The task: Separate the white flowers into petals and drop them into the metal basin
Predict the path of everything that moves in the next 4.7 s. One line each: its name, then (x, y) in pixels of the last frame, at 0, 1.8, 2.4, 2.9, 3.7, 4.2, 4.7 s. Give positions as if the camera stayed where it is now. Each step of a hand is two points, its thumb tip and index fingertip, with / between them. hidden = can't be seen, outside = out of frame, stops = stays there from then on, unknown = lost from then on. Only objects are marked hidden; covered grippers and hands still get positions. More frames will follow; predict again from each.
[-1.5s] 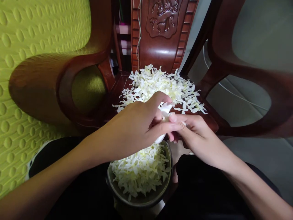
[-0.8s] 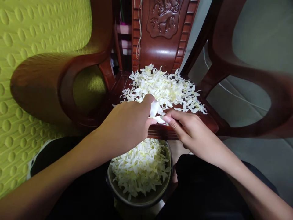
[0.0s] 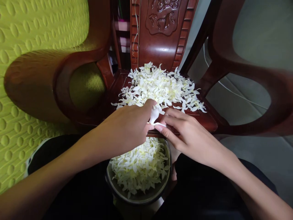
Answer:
white flower: hidden hidden hidden (176, 101) (160, 140) (160, 133) (155, 131)
left hand: (149, 124)/(156, 108) (142, 152)/(148, 144) (149, 129)/(145, 126) (146, 132)/(145, 122) (158, 127)/(146, 141) (152, 116)/(150, 123) (154, 118)/(151, 123)
right hand: (158, 129)/(161, 134) (168, 115)/(171, 114) (169, 99)/(170, 101) (174, 97)/(173, 100) (159, 140)/(156, 139) (156, 138)/(159, 138) (156, 133)/(161, 137)

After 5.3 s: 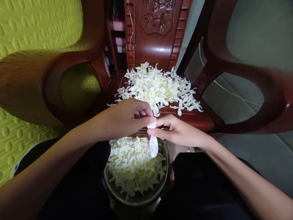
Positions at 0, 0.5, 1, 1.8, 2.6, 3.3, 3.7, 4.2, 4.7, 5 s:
white flower: (153, 134) (153, 130) (151, 133) (156, 136) (157, 141) (157, 142) (159, 144) (162, 139) (159, 136) (157, 134)
left hand: (150, 121)/(152, 126) (147, 126)/(146, 129) (140, 127)/(137, 129) (143, 130)/(144, 132) (140, 138)/(145, 137) (130, 137)/(143, 138) (139, 139)/(144, 141) (143, 131)/(145, 130) (144, 132)/(144, 131) (135, 130)/(142, 130)
right hand: (150, 135)/(151, 143) (152, 130)/(151, 133) (150, 132)/(151, 136) (157, 132)/(160, 137) (157, 139)/(159, 146) (154, 141)/(159, 145) (157, 140)/(155, 147) (156, 135)/(161, 144) (159, 133)/(165, 140) (157, 131)/(162, 137)

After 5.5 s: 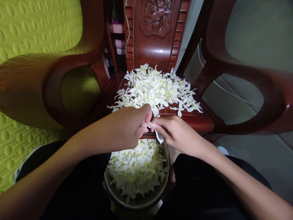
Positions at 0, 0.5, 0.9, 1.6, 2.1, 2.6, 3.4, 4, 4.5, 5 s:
white flower: (155, 130) (153, 119) (160, 111) (163, 115) (166, 118) (163, 130) (161, 123) (164, 117) (161, 121) (153, 117)
left hand: (139, 127)/(142, 125) (146, 109)/(142, 106) (156, 124)/(146, 130) (153, 118)/(149, 130) (155, 119)/(150, 129) (155, 121)/(149, 130) (148, 122)/(141, 129) (159, 126)/(142, 135) (153, 131)/(148, 143) (141, 125)/(135, 133)
right hand: (151, 129)/(154, 137) (154, 120)/(154, 127) (156, 115)/(158, 117) (162, 117)/(163, 121) (163, 118)/(166, 121) (155, 132)/(157, 139) (154, 122)/(159, 130) (157, 117)/(158, 118) (161, 119)/(159, 118) (160, 117)/(156, 115)

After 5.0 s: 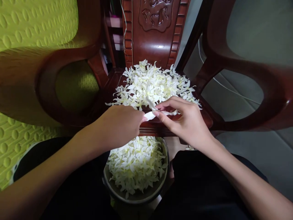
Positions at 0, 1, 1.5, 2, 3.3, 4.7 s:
white flower: (152, 113) (155, 114) (153, 126) (156, 129) (158, 122) (162, 114)
left hand: (140, 121)/(134, 129) (139, 122)/(135, 128) (132, 126)/(136, 129) (140, 122)/(134, 129) (150, 114)/(142, 114) (152, 122)/(145, 132)
right hand: (159, 113)/(156, 111) (155, 116)/(153, 109) (155, 125)/(150, 126) (151, 124)/(149, 130) (154, 120)/(152, 122) (157, 115)/(160, 115)

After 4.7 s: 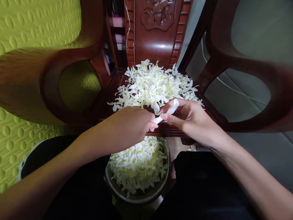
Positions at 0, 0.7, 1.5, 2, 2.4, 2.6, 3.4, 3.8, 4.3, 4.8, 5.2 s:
white flower: (164, 114) (167, 108) (158, 120) (157, 121) (154, 115) (151, 112) (154, 111) (155, 111) (155, 111) (157, 110) (158, 110)
left hand: (154, 122)/(147, 132) (159, 107)/(152, 122) (161, 107)/(160, 110) (158, 108)/(159, 113) (163, 118)/(154, 112) (159, 115)/(157, 107) (151, 117)/(157, 108) (151, 115)/(158, 107) (161, 119)/(162, 108) (165, 117)/(162, 105) (167, 116)/(163, 106)
right hand: (160, 115)/(163, 115) (163, 112)/(166, 107) (157, 122)/(154, 124) (156, 123)/(157, 127) (161, 117)/(154, 116) (162, 113)/(157, 109) (160, 119)/(170, 116) (159, 116)/(171, 115) (162, 112)/(176, 114) (172, 110)/(183, 112) (173, 109)/(180, 111)

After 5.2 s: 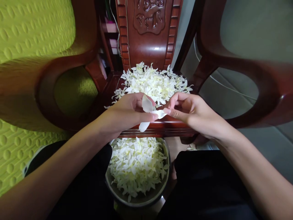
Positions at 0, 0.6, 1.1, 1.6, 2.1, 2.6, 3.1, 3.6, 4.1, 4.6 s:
white flower: (150, 112) (146, 113) (145, 117) (147, 113) (148, 113) (143, 115) (145, 116) (158, 122) (148, 114) (151, 114)
left hand: (159, 117)/(155, 108) (158, 116)/(157, 114) (160, 118)/(156, 111) (158, 116)/(152, 109) (155, 115)/(152, 111) (157, 114)/(151, 113) (155, 114)/(154, 105) (150, 123)/(168, 108) (156, 114)/(155, 101) (153, 115)/(154, 118)
right hand: (164, 111)/(171, 112) (163, 113)/(164, 115) (162, 114)/(164, 115) (162, 112)/(171, 116) (162, 113)/(167, 115) (155, 116)/(157, 117) (159, 112)/(160, 117) (154, 116)/(161, 125) (165, 96)/(156, 113) (161, 109)/(164, 115)

